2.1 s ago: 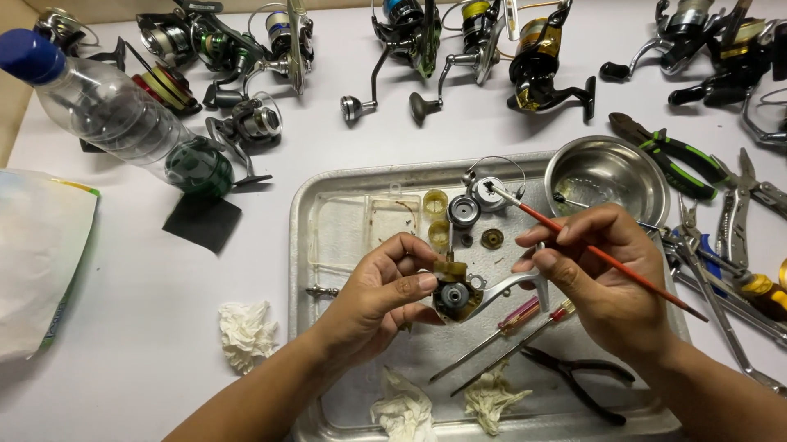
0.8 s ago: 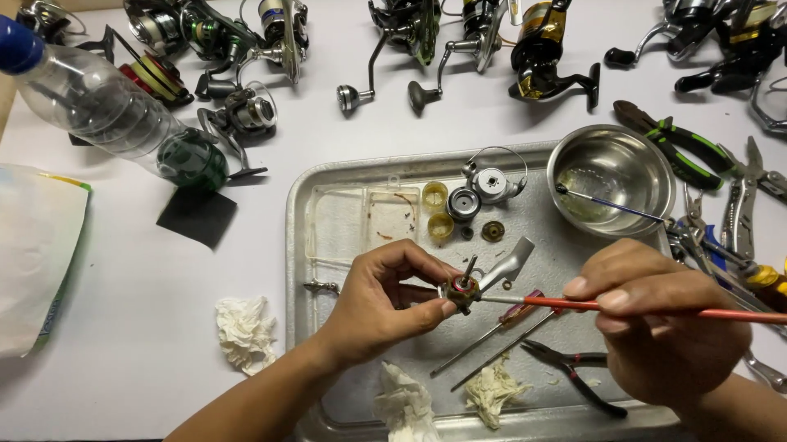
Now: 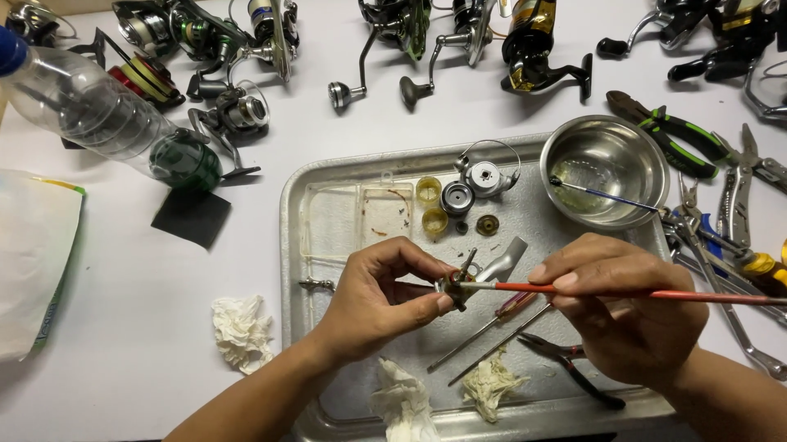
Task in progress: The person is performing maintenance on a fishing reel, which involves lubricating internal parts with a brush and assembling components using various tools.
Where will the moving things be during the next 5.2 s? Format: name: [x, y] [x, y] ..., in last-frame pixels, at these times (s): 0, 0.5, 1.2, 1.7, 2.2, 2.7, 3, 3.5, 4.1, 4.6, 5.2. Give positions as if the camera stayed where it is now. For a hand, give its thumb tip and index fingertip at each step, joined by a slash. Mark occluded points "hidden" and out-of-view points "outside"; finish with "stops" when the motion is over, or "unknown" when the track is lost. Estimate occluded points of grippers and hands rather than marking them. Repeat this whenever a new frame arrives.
silver fishing reel body: [460, 285] [458, 289] [454, 286] [450, 284] [451, 287] [459, 287] [458, 288] [450, 282] [429, 246] [406, 226] [393, 214]
red-handled paintbrush: [621, 292] [630, 246] [623, 256] [621, 255] [625, 252] [623, 268] [630, 258] [629, 231] [619, 231] [570, 294] [680, 249]
left hand: [450, 303]/[442, 277] [440, 284]/[430, 269] [433, 281]/[418, 268] [430, 272]/[416, 265] [429, 273]/[419, 265] [446, 299]/[437, 282] [444, 299]/[434, 280] [434, 279]/[427, 266] [404, 248]/[404, 220] [387, 244]/[385, 208] [370, 226]/[370, 195]
right hand: [566, 300]/[569, 288] [599, 250]/[603, 241] [609, 253]/[622, 248] [609, 251]/[624, 245] [602, 252]/[619, 243] [575, 276]/[594, 259] [576, 267]/[595, 254] [587, 232]/[601, 227] [611, 229]/[616, 216] [578, 305]/[597, 268] [662, 272]/[663, 231]

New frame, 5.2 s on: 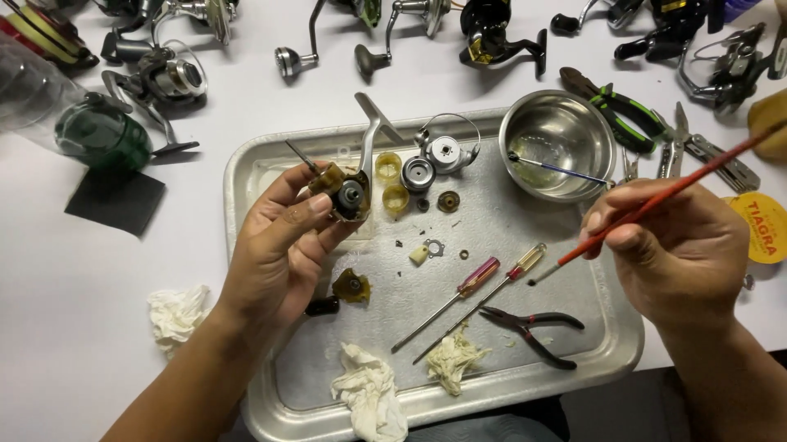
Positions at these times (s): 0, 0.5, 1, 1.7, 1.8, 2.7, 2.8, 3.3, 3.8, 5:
silver fishing reel body: [350, 190] [357, 200] [362, 211] [371, 215] [372, 218] [391, 237] [390, 238] [393, 245] stops
red-handled paintbrush: [646, 209] [452, 291] [431, 292] stops
small metal retaining plate: [434, 248] [434, 248] [434, 248] hidden hidden [480, 246] [480, 248] [444, 253] [422, 253] [402, 251]
left hand: [325, 203]/[325, 169] [338, 215]/[335, 183] [347, 214]/[347, 191] [361, 219]/[358, 196] [363, 221]/[360, 198] [384, 262]/[392, 227] [385, 261]/[392, 230] [389, 265]/[400, 239] [388, 268]/[401, 239] [391, 272]/[387, 242]
right hand: [616, 239]/[616, 199] [468, 275]/[466, 277] [440, 286]/[444, 276] [439, 245]/[439, 237] [436, 243]/[435, 237] [478, 262]/[470, 249] [477, 261]/[467, 248] [450, 277]/[438, 237] [430, 274]/[421, 238] [407, 277]/[405, 241]

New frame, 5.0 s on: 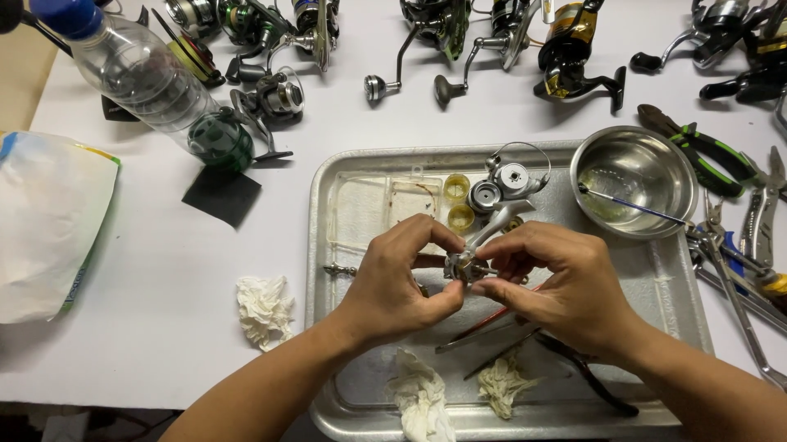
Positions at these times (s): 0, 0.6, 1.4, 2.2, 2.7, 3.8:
silver fishing reel body: [465, 260] [468, 260] [467, 264] [475, 268] [463, 238] [410, 194]
small metal retaining plate: [472, 265] [474, 265] [475, 267] [480, 275] [461, 243] [409, 199]
left hand: [462, 283]/[461, 255] [462, 281]/[460, 250] [460, 284]/[463, 254] [468, 287]/[469, 265] [455, 260]/[455, 232] [413, 221]/[399, 190]
right hand: [477, 290]/[478, 256] [479, 283]/[495, 260] [483, 283]/[474, 248] [480, 292]/[485, 260] [510, 249]/[510, 239] [495, 255]/[491, 247]

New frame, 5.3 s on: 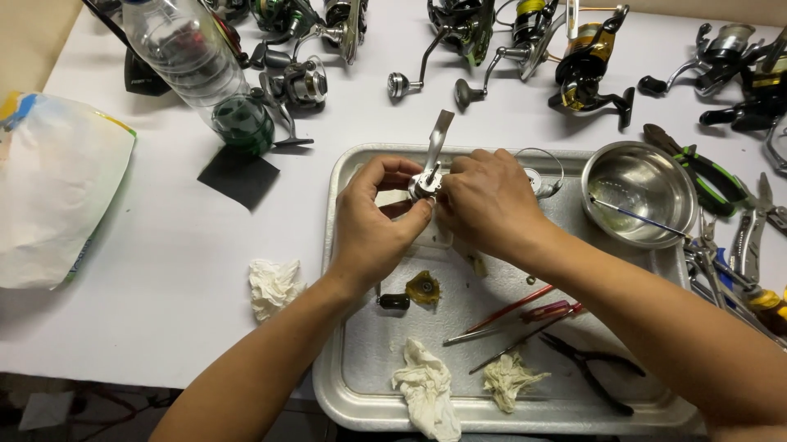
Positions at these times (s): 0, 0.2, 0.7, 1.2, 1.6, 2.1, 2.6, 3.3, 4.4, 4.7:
silver fishing reel body: [427, 182] [433, 182] [454, 205] [456, 209] [457, 208] [455, 206] [455, 205] [460, 209] [464, 224] [464, 223]
small metal retaining plate: [427, 185] [433, 186] [457, 209] [459, 212] [460, 210] [456, 209] [454, 207] [459, 211] [463, 227] [462, 225]
long screwdriver with clear yellow and red handle: [544, 328] [544, 328] [544, 328] [544, 328] [544, 328] [544, 328] [544, 328] [555, 322] [559, 319] [593, 328]
tiny screw: hidden [453, 187] [464, 196] [464, 199] [464, 199] [461, 195] hidden hidden hidden hidden
left hand: [431, 203]/[420, 175] [435, 207]/[430, 173] [457, 224]/[458, 191] [453, 228]/[458, 196] [454, 230]/[461, 194] [452, 231]/[458, 197] [454, 224]/[453, 194] [457, 229]/[457, 195] [458, 244]/[469, 213] [457, 243]/[470, 211]
right hand: [446, 204]/[447, 198] [464, 190]/[466, 189] [470, 190]/[467, 193] [466, 194]/[465, 196] [464, 191]/[465, 193] [471, 184]/[466, 190] [513, 194]/[507, 195] [584, 305]/[574, 298] [607, 318]/[595, 306] [656, 321]/[633, 315]

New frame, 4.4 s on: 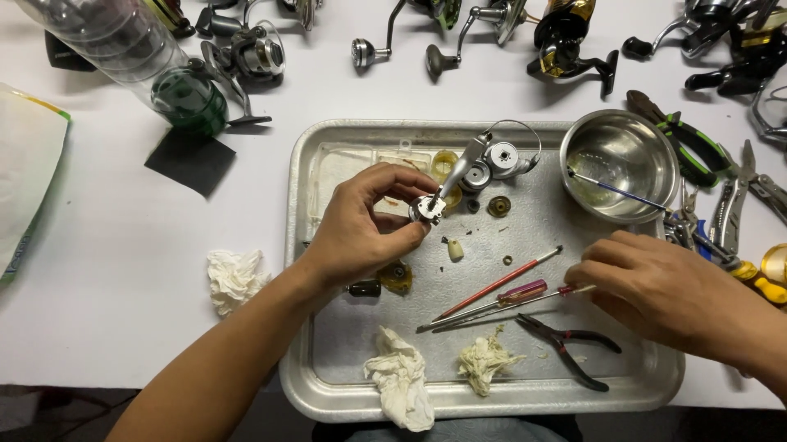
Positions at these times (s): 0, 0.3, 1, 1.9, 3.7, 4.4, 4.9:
silver fishing reel body: [432, 205] [431, 204] [436, 209] [436, 210] [439, 217] stops
small metal retaining plate: [430, 209] [430, 207] [436, 212] [436, 213] [439, 220] stops
long screwdriver with clear yellow and red handle: [535, 301] [568, 310] [600, 125] [589, 126] hidden hidden [571, 133]
left hand: [425, 227]/[436, 193] [424, 227]/[438, 191] [428, 229]/[444, 198] [426, 230]/[446, 200] [430, 236]/[450, 203] stops
right hand: [585, 296]/[573, 285] [634, 300]/[610, 294] [649, 104]/[655, 82] [639, 108]/[629, 88] unknown

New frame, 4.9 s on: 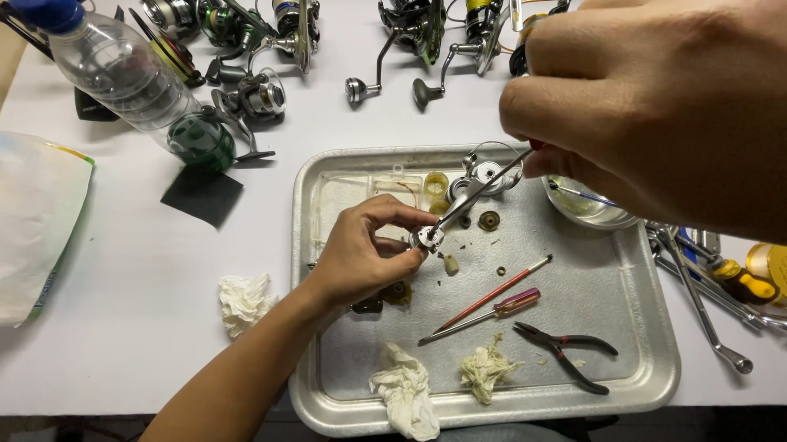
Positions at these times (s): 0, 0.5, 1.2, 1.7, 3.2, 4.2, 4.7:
silver fishing reel body: [432, 235] [427, 228] [389, 191] [384, 190] [361, 180] [358, 176] [355, 176]
small metal retaining plate: [430, 237] [427, 231] [373, 176] [372, 174] [361, 181] [351, 167] [345, 164]
long screwdriver with clear yellow and red handle: [523, 156] [520, 163] [518, 312] [514, 326] stops
left hand: [422, 251]/[438, 223] [421, 247]/[433, 217] [378, 200]/[378, 170] [356, 178]/[372, 165] [378, 193]/[358, 163] [352, 177]/[337, 167] [344, 176]/[335, 163]
right hand: [526, 155]/[565, 131] [526, 137]/[612, 132] [550, 318]/[545, 304] [535, 326]/[536, 322] [423, 219]/[430, 214] [420, 209]/[432, 210] [429, 203]/[434, 215]

